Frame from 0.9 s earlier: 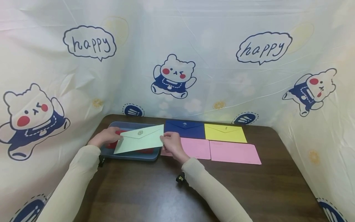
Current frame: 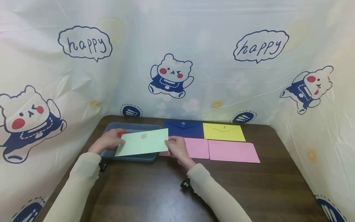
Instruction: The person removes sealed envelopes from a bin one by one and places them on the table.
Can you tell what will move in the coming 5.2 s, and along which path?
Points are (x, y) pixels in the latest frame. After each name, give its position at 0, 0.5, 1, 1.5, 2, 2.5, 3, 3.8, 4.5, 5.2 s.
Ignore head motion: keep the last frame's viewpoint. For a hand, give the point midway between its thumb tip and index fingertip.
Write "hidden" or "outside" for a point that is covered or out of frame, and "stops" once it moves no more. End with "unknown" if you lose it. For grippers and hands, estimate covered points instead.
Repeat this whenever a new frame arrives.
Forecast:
light green envelope: (143, 142) (147, 144) (152, 144) (160, 145) (165, 148) (172, 152) (176, 156) (183, 166) (185, 170) (184, 171)
left hand: (119, 138) (122, 138) (124, 139) (132, 153) (131, 156) (131, 156) (135, 159) stops
right hand: (160, 141) (164, 144) (169, 145) (177, 146) (181, 150) (189, 153) (194, 158) (202, 168) (204, 172) (202, 172)

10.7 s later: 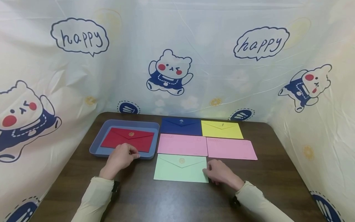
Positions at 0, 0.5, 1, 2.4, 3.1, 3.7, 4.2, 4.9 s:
left hand: (133, 157) (133, 157) (133, 157) (119, 129) unknown
right hand: (201, 174) (201, 175) (198, 172) (155, 138) (141, 137) (140, 143) (139, 146) (139, 143)

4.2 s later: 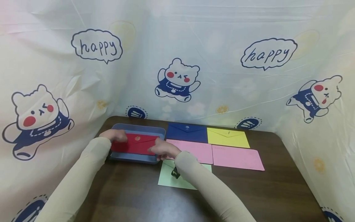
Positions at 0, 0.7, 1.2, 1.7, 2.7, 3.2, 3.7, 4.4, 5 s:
right hand: (145, 150) (146, 147) (147, 144) (151, 137) (147, 144) (150, 144) (152, 144) stops

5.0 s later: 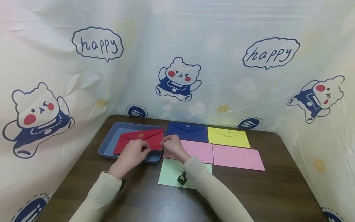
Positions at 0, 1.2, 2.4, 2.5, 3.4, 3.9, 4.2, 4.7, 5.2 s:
red envelope: (140, 141) (148, 141) (155, 142) (155, 142) (161, 143) (165, 144) (168, 144) (173, 145) (175, 147)
left hand: (145, 151) (152, 162) stops
right hand: (155, 143) (164, 145) (171, 147) (172, 147) (177, 149) (181, 149) (185, 150) (189, 151) (193, 152)

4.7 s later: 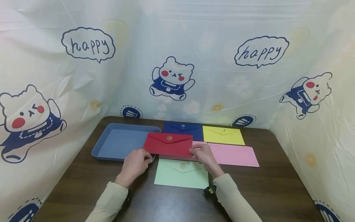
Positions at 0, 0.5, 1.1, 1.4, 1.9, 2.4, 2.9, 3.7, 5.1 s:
red envelope: (168, 145) (171, 147) (174, 149) (177, 149) (180, 151) (183, 153) (187, 159) (192, 164) (205, 173)
right hand: (185, 150) (188, 152) (192, 154) (194, 155) (198, 157) (201, 159) (205, 163) (211, 169) (224, 178)

